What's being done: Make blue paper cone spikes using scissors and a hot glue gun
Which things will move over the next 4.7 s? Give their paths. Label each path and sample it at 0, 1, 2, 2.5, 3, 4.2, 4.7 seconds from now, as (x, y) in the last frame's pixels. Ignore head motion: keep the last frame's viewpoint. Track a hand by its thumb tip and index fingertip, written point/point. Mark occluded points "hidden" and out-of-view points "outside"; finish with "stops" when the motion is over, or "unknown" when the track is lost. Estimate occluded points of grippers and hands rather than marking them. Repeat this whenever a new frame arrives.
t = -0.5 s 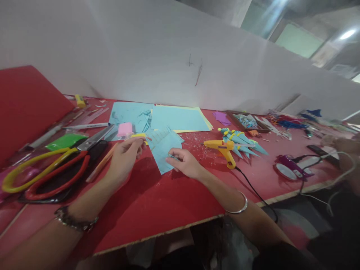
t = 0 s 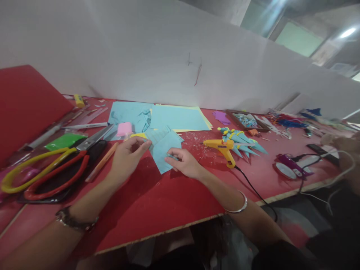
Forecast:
left hand: (149, 142)/(147, 147) (134, 132)/(139, 135) (153, 147)/(154, 154) (158, 150)/(147, 165) (157, 148)/(149, 160) (158, 152)/(158, 142) (155, 162)/(159, 146)
right hand: (164, 159)/(170, 162) (165, 158)/(170, 160) (165, 154)/(172, 161) (165, 153)/(172, 162) (166, 152)/(172, 162) (176, 152)/(172, 141) (173, 151)/(171, 141)

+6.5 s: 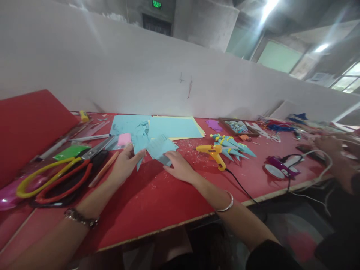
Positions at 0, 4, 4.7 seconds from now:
large scissors with red and yellow handles: (70, 171) (183, 148) (175, 145)
narrow blue paper triangle: (140, 147) (169, 152) (127, 128)
left hand: (146, 150)/(143, 154) (169, 159)/(162, 171) (134, 139)/(137, 149)
right hand: (164, 166)/(161, 156) (170, 147)/(171, 151) (165, 158)/(171, 153)

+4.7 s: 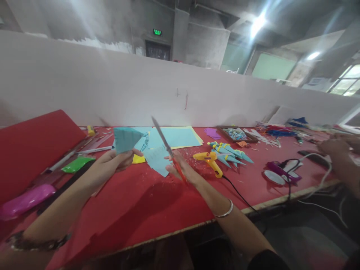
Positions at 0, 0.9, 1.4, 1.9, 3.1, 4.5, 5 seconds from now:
large scissors with red and yellow handles: (171, 153) (168, 159) (169, 160) (169, 160) (168, 162) stops
narrow blue paper triangle: (127, 140) (120, 132) (134, 141) (134, 142) (136, 142) hidden (138, 145)
left hand: (133, 149)/(136, 158) (127, 143)/(137, 147) (138, 149)/(143, 155) (137, 150)/(138, 160) (142, 145)/(134, 158) unknown
right hand: (162, 166)/(167, 162) (161, 170)/(168, 166) (161, 169)/(171, 166) (160, 169)/(173, 167) (159, 173)/(170, 167) (160, 173)/(172, 172) (159, 171)/(172, 173)

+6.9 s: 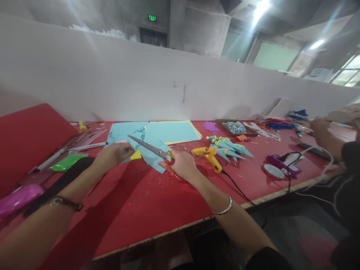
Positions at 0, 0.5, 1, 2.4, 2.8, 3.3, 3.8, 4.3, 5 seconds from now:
large scissors with red and yellow handles: (163, 155) (164, 156) (163, 155) (151, 192) (141, 184) (142, 172) stops
stack of blue paper cutouts: (154, 156) (154, 156) (154, 156) (154, 156) (154, 156) (153, 153) (153, 154) (157, 147) (157, 147)
fan-shaped blue paper piece: hidden hidden hidden hidden hidden hidden (158, 151) (170, 130) (161, 215)
left hand: (134, 152)/(133, 154) (115, 134)/(118, 134) unknown
right hand: (157, 164)/(168, 160) (158, 164)/(169, 160) (159, 164)/(166, 161) (152, 207)/(148, 190) (147, 187)/(145, 178) (160, 165)/(169, 148) (161, 158)/(165, 148) (179, 132)/(175, 123) (153, 198)/(148, 199)

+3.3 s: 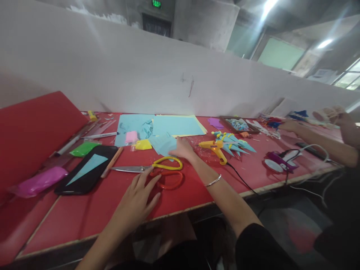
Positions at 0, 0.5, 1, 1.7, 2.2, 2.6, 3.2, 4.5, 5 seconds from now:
fan-shaped blue paper piece: hidden (166, 142) (182, 122) (173, 197) (171, 189) (172, 185) stops
left hand: (157, 191)/(161, 176) (157, 191)/(160, 179) (158, 172)/(162, 171) (152, 194)/(167, 192) (157, 203)/(169, 196) (163, 198)/(168, 196) (165, 193)/(165, 194) (162, 189)/(152, 199) (162, 190)/(155, 198)
right hand: (169, 155)/(176, 140) (169, 148)/(172, 139) (191, 124)/(187, 116) (165, 183)/(160, 184) (187, 201)/(185, 195) (187, 195)/(187, 198) (191, 191)/(190, 193) (185, 188)/(189, 192) (195, 186)/(189, 185)

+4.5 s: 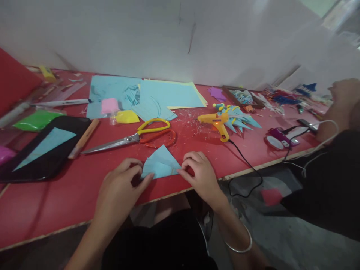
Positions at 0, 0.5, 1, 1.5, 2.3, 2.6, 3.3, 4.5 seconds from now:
fan-shaped blue paper piece: (161, 164) (161, 163) (159, 165) (160, 165) (162, 166) (161, 165) (160, 164) (183, 177)
left hand: (150, 171)/(139, 182) (151, 173)/(142, 180) (155, 175)/(153, 177) (149, 177)/(138, 188) (148, 177)/(140, 183) (148, 175)/(145, 161) (141, 206)/(151, 191) (165, 197)/(164, 173)
right hand: (178, 169)/(183, 173) (190, 166)/(183, 166) (172, 172)/(171, 174) (173, 169)/(177, 174) (185, 166)/(182, 163) (175, 182)/(160, 178) (169, 199)/(165, 178) (177, 194)/(173, 166)

